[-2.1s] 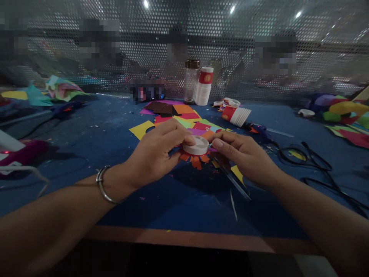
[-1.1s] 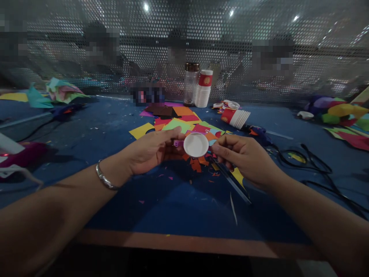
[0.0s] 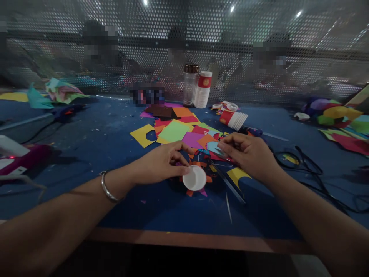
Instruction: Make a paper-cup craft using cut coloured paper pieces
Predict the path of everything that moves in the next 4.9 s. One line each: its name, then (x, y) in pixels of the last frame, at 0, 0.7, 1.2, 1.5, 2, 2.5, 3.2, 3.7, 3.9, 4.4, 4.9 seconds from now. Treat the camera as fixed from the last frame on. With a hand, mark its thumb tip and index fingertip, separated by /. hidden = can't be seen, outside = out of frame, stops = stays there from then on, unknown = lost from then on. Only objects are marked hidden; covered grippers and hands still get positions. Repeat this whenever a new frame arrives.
white paper-cup base with coloured paper pieces: (194, 178) (192, 171) (190, 177) (189, 176) (187, 179) stops
clear pen with black ends: (231, 186) (231, 186) (227, 186) (217, 193) (217, 176) (224, 173) (232, 165) (213, 202) (206, 204) (208, 215) (202, 226)
left hand: (192, 172)/(193, 158) (196, 188)/(197, 157) (186, 189)/(203, 163) (189, 195)/(199, 155) (182, 163)/(185, 146) (179, 161)/(189, 149) (179, 164)/(191, 150) (181, 165)/(192, 152) (181, 165)/(192, 153) (184, 165)/(191, 154) (186, 185)/(206, 168)
right hand: (216, 145)/(222, 152) (221, 171)/(214, 176) (226, 176)/(217, 184) (221, 178)/(214, 186) (219, 167)/(213, 171) (221, 170)/(215, 167) (225, 164)/(219, 164) (213, 189)/(207, 196) (205, 192)/(202, 199) (199, 204)/(200, 202) (197, 223)/(200, 218)

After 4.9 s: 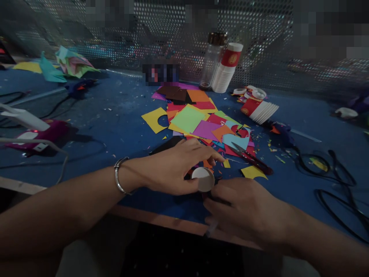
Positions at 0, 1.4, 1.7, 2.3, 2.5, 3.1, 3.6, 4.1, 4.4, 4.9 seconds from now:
clear pen with black ends: (212, 221) (244, 188) (237, 185) (238, 189) (236, 190) (240, 192) (230, 169) (229, 167) (235, 181) (229, 178)
left hand: (200, 180)/(225, 167) (197, 194)/(210, 172) (196, 190)/(209, 171) (195, 192)/(208, 172) (195, 193)/(208, 172) (192, 194)/(206, 172) (193, 194)/(207, 171) (195, 193)/(208, 170) (194, 195)/(204, 172) (192, 194)/(204, 172)
right hand: (207, 217)/(210, 212) (225, 184)/(219, 183) (222, 183)/(215, 182) (223, 186)/(216, 190) (221, 187)/(213, 187) (228, 186)/(219, 194) (211, 166)/(221, 188) (211, 164)/(208, 172) (217, 172)/(218, 184) (211, 170)/(214, 191)

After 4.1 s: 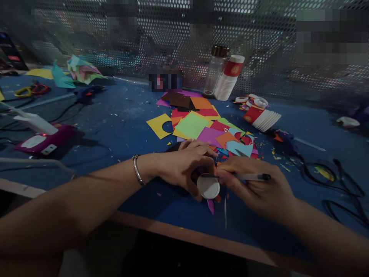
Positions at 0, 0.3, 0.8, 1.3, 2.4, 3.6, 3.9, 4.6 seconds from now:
clear pen with black ends: (238, 176) (245, 190) (238, 187) (251, 183) (249, 189) (249, 186) (247, 189) (240, 187)
right hand: (220, 172)/(216, 180) (226, 181)/(227, 193) (220, 178)/(223, 200) (231, 174)/(231, 193) (229, 180)/(231, 200) (230, 175)/(230, 191) (228, 177)/(229, 196) (225, 175)/(221, 187)

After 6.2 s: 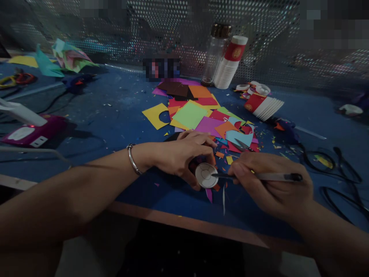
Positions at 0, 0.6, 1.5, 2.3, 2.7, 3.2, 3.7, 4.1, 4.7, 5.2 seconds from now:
clear pen with black ends: (257, 176) (260, 174) (251, 172) (247, 174) (251, 171) (244, 171) (248, 169) (249, 165) (247, 168) (247, 172)
right hand: (237, 163)/(237, 183) (235, 160)/(240, 183) (228, 161)/(234, 187) (224, 163)/(230, 187) (226, 161)/(228, 186) (223, 160)/(228, 184) (226, 159)/(226, 178) (229, 156)/(227, 172) (228, 159)/(227, 176) (226, 161)/(223, 176)

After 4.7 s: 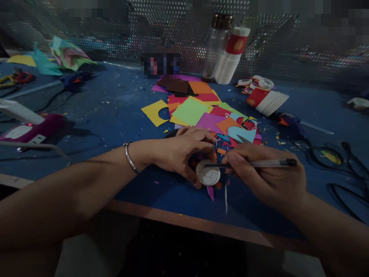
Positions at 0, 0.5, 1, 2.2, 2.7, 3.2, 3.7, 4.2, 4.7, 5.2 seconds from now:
clear pen with black ends: (251, 164) (251, 167) (248, 168) (252, 173) (249, 173) (253, 173) (248, 170) (247, 170) (248, 171) (251, 173)
right hand: (231, 154)/(230, 172) (228, 157)/(225, 172) (228, 158)/(223, 170) (231, 161)/(228, 177) (229, 160)/(222, 173) (231, 160)/(229, 176) (230, 159)/(225, 172) (229, 159)/(223, 171) (229, 159)/(226, 173) (231, 159)/(229, 176)

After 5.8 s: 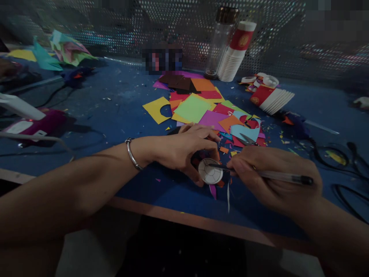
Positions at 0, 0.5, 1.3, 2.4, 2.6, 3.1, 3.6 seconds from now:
right hand: (238, 158)/(236, 178) (236, 158)/(234, 177) (235, 158)/(232, 173) (236, 161)/(232, 175) (233, 160)/(227, 171) (235, 161)/(228, 174) (239, 162)/(232, 177)

